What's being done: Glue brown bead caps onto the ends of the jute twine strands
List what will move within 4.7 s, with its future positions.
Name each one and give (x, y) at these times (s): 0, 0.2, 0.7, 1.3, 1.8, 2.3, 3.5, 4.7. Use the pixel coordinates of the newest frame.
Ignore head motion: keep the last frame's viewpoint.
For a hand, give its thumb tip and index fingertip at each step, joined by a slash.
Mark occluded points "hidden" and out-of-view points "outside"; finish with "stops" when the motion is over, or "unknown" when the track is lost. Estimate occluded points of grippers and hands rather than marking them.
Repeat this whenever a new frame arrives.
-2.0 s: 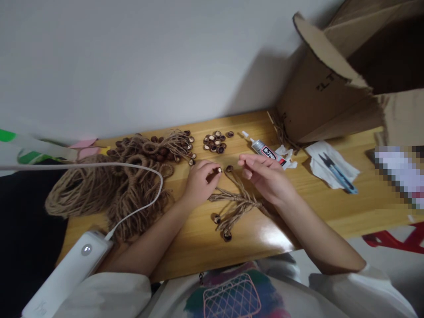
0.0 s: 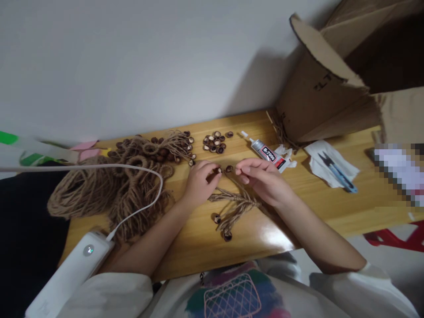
right hand: (241, 170)/(239, 167) (241, 170)/(238, 167) (240, 172)/(237, 169) (239, 173)/(235, 171) (240, 174)/(236, 171) (236, 175)/(229, 172) (230, 186)/(238, 187) (238, 174)/(234, 173)

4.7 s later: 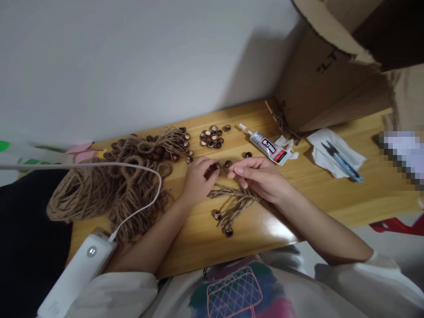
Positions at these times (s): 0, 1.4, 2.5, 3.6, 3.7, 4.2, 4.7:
right hand: (234, 170)/(231, 169) (236, 173)/(233, 169) (234, 171)/(232, 168) (239, 159)/(238, 154) (239, 163)/(239, 155) (241, 165)/(239, 159) (236, 165)/(231, 163)

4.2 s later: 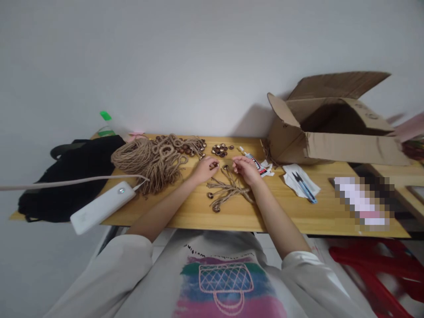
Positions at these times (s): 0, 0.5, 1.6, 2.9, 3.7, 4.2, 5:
right hand: (233, 161)/(233, 160) (231, 162)/(228, 161) (184, 228)/(190, 230) stops

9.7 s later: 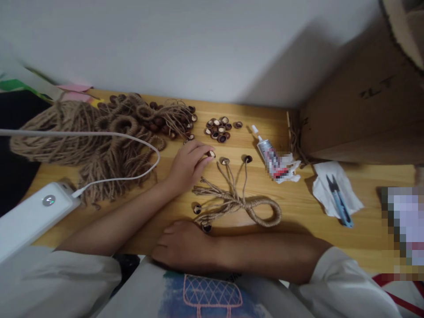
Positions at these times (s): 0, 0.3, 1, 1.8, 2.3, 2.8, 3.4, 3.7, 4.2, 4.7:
brown bead cap with pale inside: (211, 154) (209, 153) (215, 159) (211, 156) (221, 161) (220, 179) (211, 155) (212, 157) (211, 157) (210, 154)
left hand: (212, 157)/(215, 152) (210, 157)/(214, 151) (212, 162)/(217, 156) (209, 160)/(215, 152) (220, 167)/(222, 158) (222, 190)/(226, 180) (210, 159)/(215, 153) (209, 161)/(215, 155) (210, 161)/(215, 156) (208, 158)/(214, 152)
right hand: (153, 259)/(163, 256) (154, 259)/(165, 256) (153, 259)/(165, 256) (157, 262)/(159, 257) (154, 260)/(149, 250) (156, 256)/(148, 249) (155, 258)/(163, 258) (154, 259)/(164, 258) (153, 259)/(160, 256) (183, 197)/(186, 198)

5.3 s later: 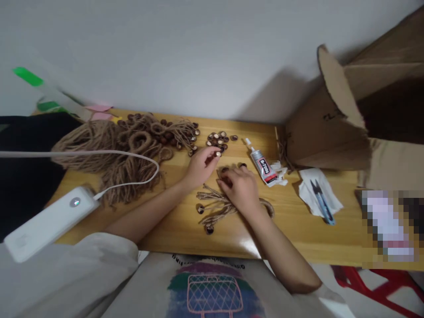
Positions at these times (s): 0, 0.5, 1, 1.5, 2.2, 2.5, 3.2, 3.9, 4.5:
knotted jute twine tassel with loop: (231, 204) (230, 202) (232, 195) (232, 191) stops
left hand: (217, 156)/(221, 150) (217, 156)/(220, 151) (216, 157)/(221, 151) (218, 161)/(222, 155) stops
right hand: (220, 180)/(222, 178) (223, 180)/(222, 184) (237, 168)/(232, 167) (238, 168)/(232, 164) (234, 165)/(234, 174) (233, 166)/(233, 172) (231, 169)/(232, 170) (244, 158)/(235, 167) (237, 163)/(234, 166)

